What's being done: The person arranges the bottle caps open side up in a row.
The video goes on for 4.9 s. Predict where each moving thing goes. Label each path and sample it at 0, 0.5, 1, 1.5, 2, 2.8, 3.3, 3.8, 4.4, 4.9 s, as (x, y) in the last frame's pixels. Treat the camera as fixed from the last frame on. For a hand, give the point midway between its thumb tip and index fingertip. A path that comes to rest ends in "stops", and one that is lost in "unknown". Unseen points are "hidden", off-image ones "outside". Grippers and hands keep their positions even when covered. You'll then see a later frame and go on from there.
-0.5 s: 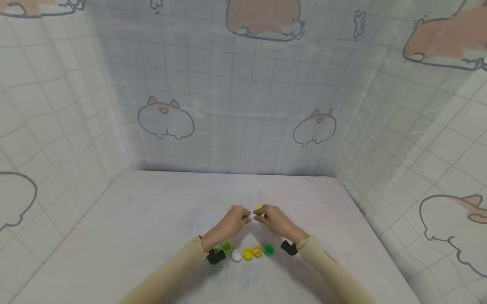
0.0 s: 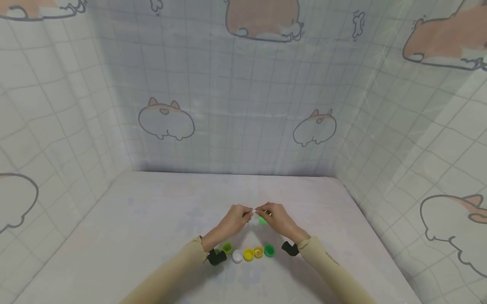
white bottle cap: (253, 214) (255, 215) (254, 219) (258, 222) (272, 226) (283, 241) (281, 242) (280, 245) stops
left hand: (247, 215) (249, 218) (247, 224) (251, 226) (265, 231) (277, 245) (275, 248) (273, 250) (272, 252) (268, 240)
right hand: (249, 214) (250, 214) (249, 223) (254, 225) (267, 230) (279, 245) (277, 246) (276, 249) (275, 249) (269, 237)

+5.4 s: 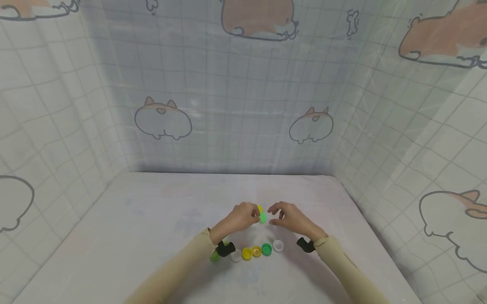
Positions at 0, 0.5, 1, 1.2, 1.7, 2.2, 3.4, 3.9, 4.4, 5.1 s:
left hand: (253, 221) (247, 209) (249, 219) (250, 221) (251, 224) (252, 225) (253, 216) (254, 218) (252, 225) (256, 226)
right hand: (263, 220) (257, 213) (256, 218) (256, 220) (254, 222) (255, 223) (256, 213) (256, 215) (254, 223) (258, 224)

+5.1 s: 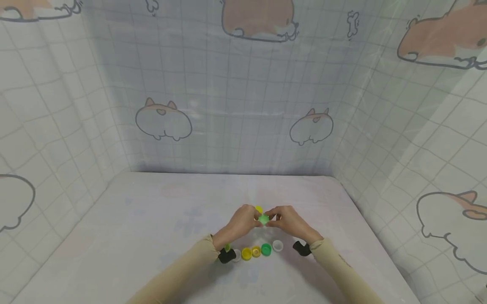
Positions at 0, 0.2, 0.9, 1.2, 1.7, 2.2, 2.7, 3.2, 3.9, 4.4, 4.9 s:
light green bottle cap: (263, 220) (268, 220) (288, 234) (293, 238) (293, 242) stops
left hand: (257, 226) (261, 227) (282, 240) (285, 245) (283, 248) (282, 248) (286, 250) (274, 242) (256, 216) (251, 208) (252, 214)
right hand: (259, 223) (263, 224) (284, 239) (290, 243) (290, 246) (290, 247) (285, 247) (278, 238) (260, 214) (257, 207) (256, 213)

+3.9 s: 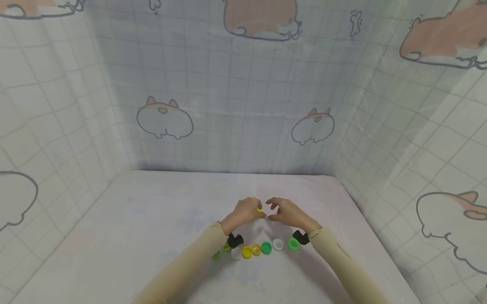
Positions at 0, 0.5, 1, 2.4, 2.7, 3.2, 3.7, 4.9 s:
yellow bottle cap: (259, 209) (259, 209) (261, 209) (261, 211) (261, 209) (259, 210) (259, 213) (283, 222)
left hand: (257, 215) (252, 207) (253, 213) (254, 212) (253, 212) (251, 211) (253, 215) (276, 225)
right hand: (261, 213) (258, 206) (256, 212) (257, 213) (256, 213) (254, 212) (256, 213) (281, 225)

